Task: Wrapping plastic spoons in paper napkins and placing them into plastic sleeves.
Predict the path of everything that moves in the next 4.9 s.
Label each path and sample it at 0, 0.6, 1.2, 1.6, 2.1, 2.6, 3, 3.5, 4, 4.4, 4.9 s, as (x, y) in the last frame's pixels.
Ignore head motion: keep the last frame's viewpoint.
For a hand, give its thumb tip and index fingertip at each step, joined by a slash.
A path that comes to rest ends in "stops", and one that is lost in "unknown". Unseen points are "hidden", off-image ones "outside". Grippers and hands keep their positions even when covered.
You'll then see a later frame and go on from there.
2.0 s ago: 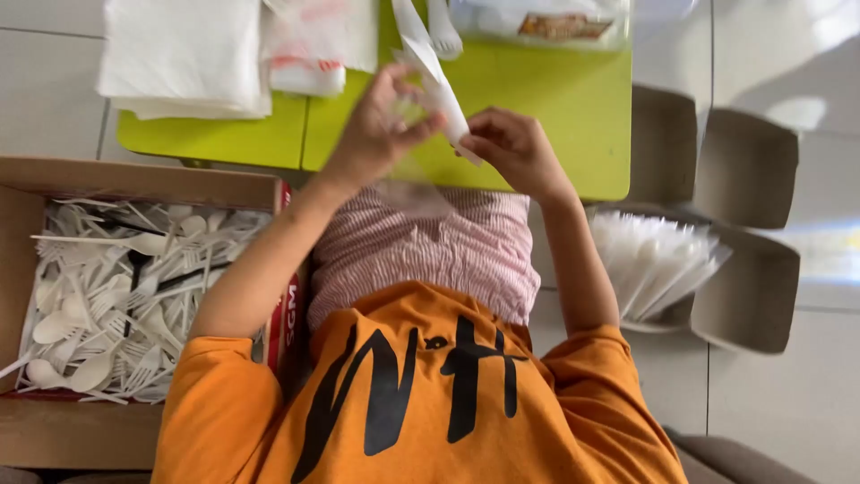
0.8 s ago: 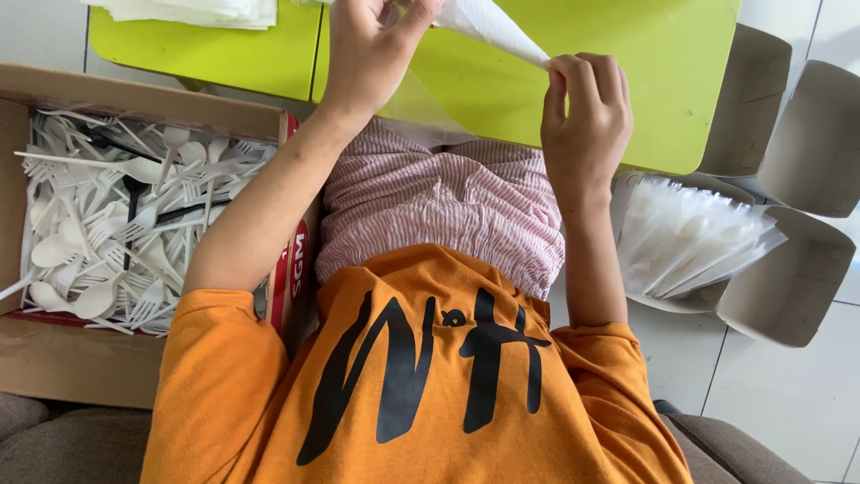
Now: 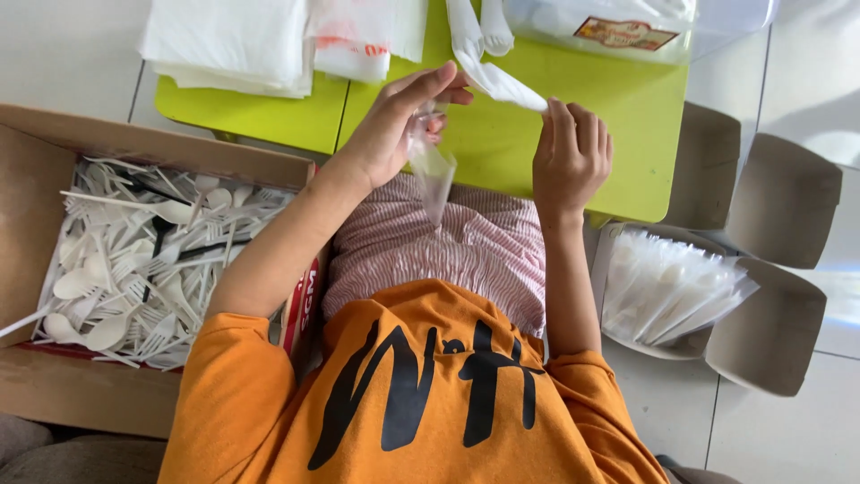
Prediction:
napkin-wrapped plastic spoon and fork: (503, 85) (598, 101) (602, 110) (630, 112) (620, 112) (602, 98) (592, 93) (557, 119) (537, 145) (445, 178) (440, 144)
clear plastic sleeve: (431, 172) (468, 166) (467, 175) (461, 177) (457, 184) (461, 180) (468, 182) (468, 182) (452, 194) (441, 199) (448, 148)
left hand: (443, 78)/(470, 84) (497, 142)/(482, 82) (492, 152)/(503, 131) (507, 150)/(507, 121) (502, 157)/(501, 109) (502, 159)/(500, 149) (501, 152)/(508, 141) (496, 155)/(500, 143) (485, 171)/(486, 163) (487, 164)/(486, 154) (447, 94)/(440, 75)
right hand: (547, 109)/(552, 103) (544, 125)/(555, 115) (537, 131)/(552, 114) (544, 132)/(561, 118) (518, 144)/(535, 135) (500, 149)/(515, 137) (500, 143)/(501, 134) (500, 144)/(509, 129) (593, 129)/(612, 98) (480, 138)/(475, 112) (472, 163)/(473, 140)

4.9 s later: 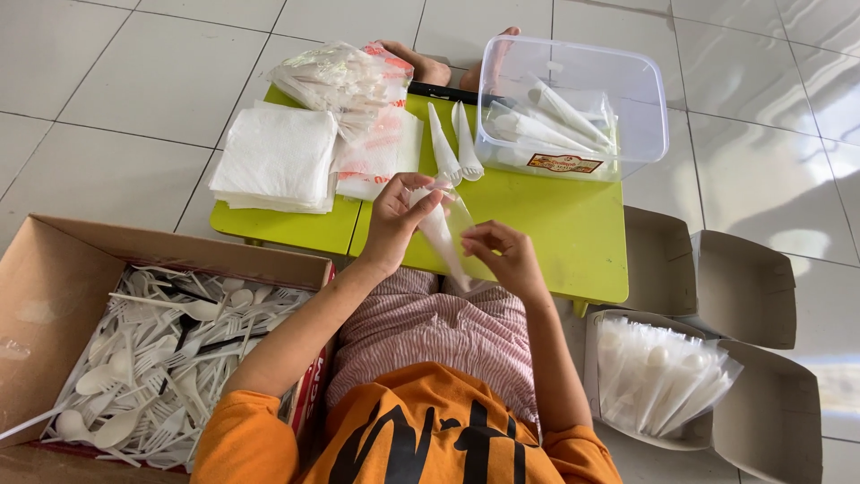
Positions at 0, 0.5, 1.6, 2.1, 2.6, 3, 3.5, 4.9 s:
napkin-wrapped plastic spoon and fork: (437, 233) (549, 124) (563, 118) (563, 118) (563, 118) (563, 118) (563, 118) hidden
clear plastic sleeve: (443, 235) (549, 124) (568, 119) (568, 119) (568, 119) (568, 119) (568, 119) hidden
napkin-wrapped plastic spoon and fork: (443, 148) (443, 148) (443, 148) (443, 148) (443, 148) (443, 148) (443, 148) (431, 125)
clear plastic sleeve: hidden hidden hidden hidden hidden hidden (371, 166) (380, 198)
left hand: (438, 194)/(433, 181) (505, 97)/(507, 81) (538, 81)/(532, 46) (391, 159)/(391, 148) (372, 198)/(384, 174) (368, 180)/(373, 162) (363, 181)/(366, 178) (390, 138)/(392, 140)
right hand: (465, 246)/(465, 227) (600, 122)/(600, 97) unknown

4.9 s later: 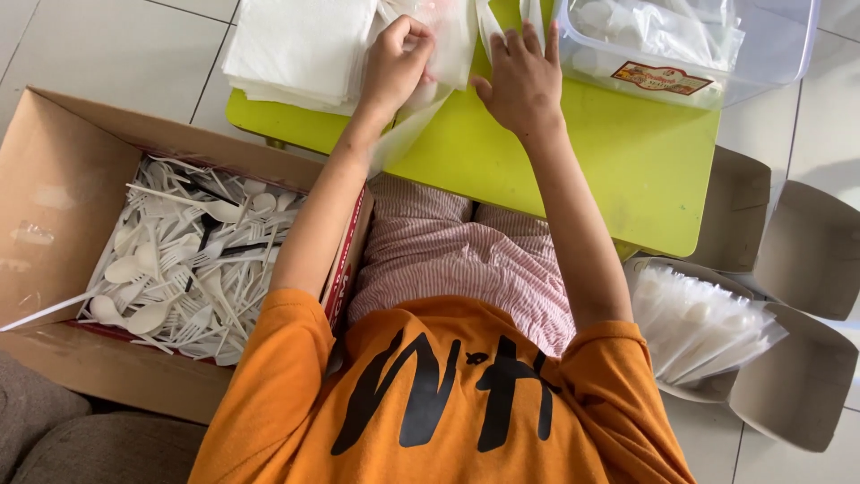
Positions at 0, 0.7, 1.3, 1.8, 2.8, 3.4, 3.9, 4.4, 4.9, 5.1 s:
napkin-wrapped plastic spoon and fork: (489, 30) (501, 142) (501, 147) (485, 176) (505, 165) (500, 155) (500, 149) (502, 148) (499, 155) (510, 151)
clear plastic sleeve: (410, 121) (421, 135) (425, 141) (433, 172) (422, 178) (428, 173) (428, 173) (430, 172) (423, 194) (436, 184)
left hand: (431, 43)/(433, 46) (431, 55)/(426, 27) (440, 64)/(463, 56) (504, 142)/(504, 124) (450, 177)/(452, 167) (448, 158)/(449, 137) (443, 161)/(449, 139) (445, 151)/(449, 141) (448, 137)/(456, 132) (461, 122)/(466, 125)
right hand: (478, 76)/(502, 31) (500, 149)/(511, 118) (507, 144)/(496, 139) (502, 170)/(499, 159) (555, 169)/(546, 165) (557, 170)/(549, 159) (551, 165)/(548, 152) (547, 165)/(546, 152) (549, 180)/(545, 167) (561, 181)/(561, 156)

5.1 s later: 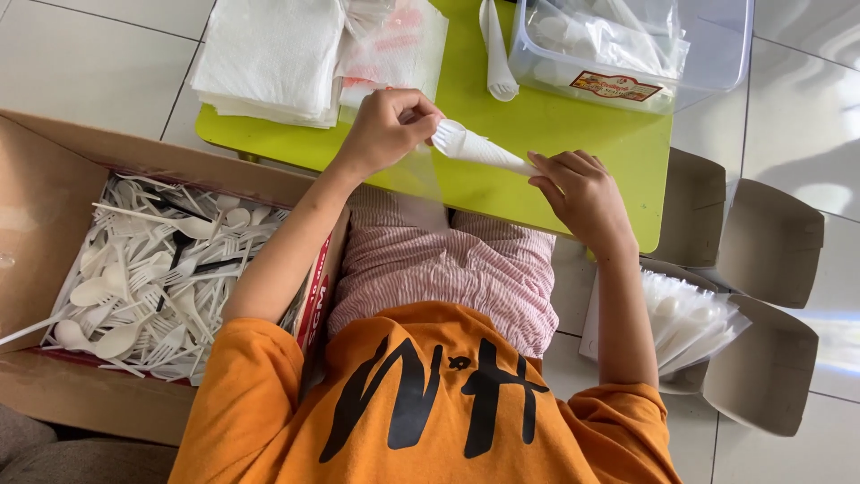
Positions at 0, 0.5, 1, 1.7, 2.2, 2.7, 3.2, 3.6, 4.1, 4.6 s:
napkin-wrapped plastic spoon and fork: (484, 151) (591, 86) (602, 86) (608, 108) (611, 119) (585, 110) (588, 129) (583, 123) stops
clear plastic sleeve: (414, 186) (463, 180) (489, 188) (468, 197) (466, 195) (466, 196) (461, 197) (464, 197) (463, 201) (461, 204)
left hand: (436, 125)/(440, 127) (471, 112)/(480, 116) (504, 163)/(504, 154) (503, 169)/(503, 160) (503, 164)/(502, 152) (505, 170)/(504, 154) (511, 165)/(524, 133) (507, 159)/(523, 139) (506, 151)/(511, 137) (507, 157)/(507, 135)
right hand: (533, 179)/(532, 155) (544, 152)/(545, 138) (545, 142)/(556, 118) (545, 145)/(557, 128) (544, 146)/(559, 134) (514, 156)/(533, 143) (518, 154)/(531, 146) (519, 154)/(526, 145) (512, 162)/(520, 144) (510, 169)/(529, 142)

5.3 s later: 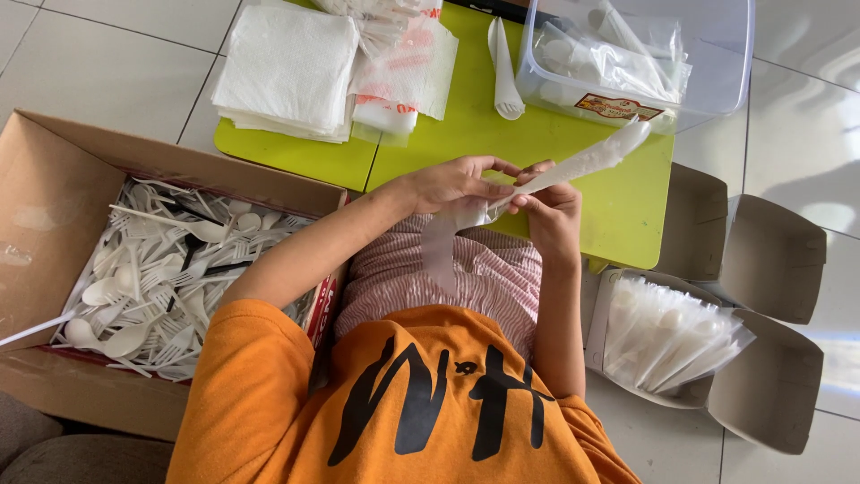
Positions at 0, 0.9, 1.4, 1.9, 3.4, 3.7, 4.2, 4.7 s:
napkin-wrapped plastic spoon and fork: (580, 163) (575, 155) (565, 157) (538, 173) (458, 208) (455, 221) (466, 214) (476, 209)
clear plastic sleeve: (453, 229) (452, 213) (464, 219) (453, 216) (438, 227) (440, 226) (458, 218) (476, 212)
left hand: (510, 191)/(516, 175) (510, 175)/(515, 164) (509, 178)/(514, 160) (504, 179)/(507, 168) (504, 180)/(505, 154) (507, 171)/(507, 147) (508, 180)/(511, 156) (493, 154)/(486, 142)
right hand: (514, 197)/(522, 181) (549, 169)/(546, 147) (536, 173)/(535, 149) (587, 162)/(602, 148) (507, 176)/(507, 165) (511, 178)/(495, 176) (505, 189)/(520, 191) (485, 209)/(501, 199)

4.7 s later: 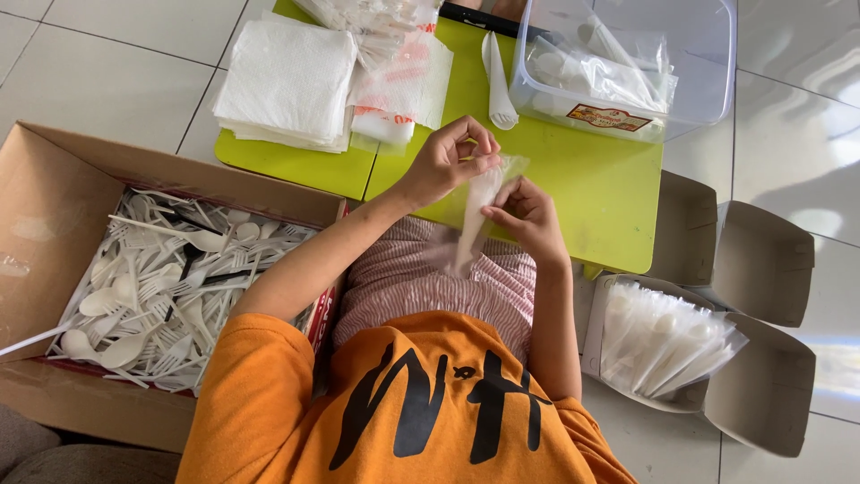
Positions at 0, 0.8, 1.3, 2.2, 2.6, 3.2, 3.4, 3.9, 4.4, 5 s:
napkin-wrapped plastic spoon and fork: (476, 215) (565, 140) (578, 48) (567, 64) (567, 64) (567, 64) (569, 59) hidden hidden hidden
clear plastic sleeve: (476, 218) (563, 150) (577, 51) (566, 67) (566, 67) (566, 67) (569, 62) hidden hidden hidden
left hand: (493, 161)/(485, 149) (447, 109)/(454, 97) (478, 201)/(490, 184) (470, 201)/(484, 184) (472, 200)/(486, 184) (471, 199)/(484, 183) (473, 197)/(486, 181) (473, 196)/(485, 179) (442, 124)/(437, 89) (339, 135)/(347, 106)
right hand: (484, 216)/(500, 205) (562, 169)/(579, 161) (602, 59)/(619, 42) (584, 41)/(576, 29) (579, 53)/(560, 43) (600, 40)/(582, 44) (590, 53)/(588, 83) (555, 50)/(549, 47) (388, 68)/(376, 57) (362, 155)/(355, 119)

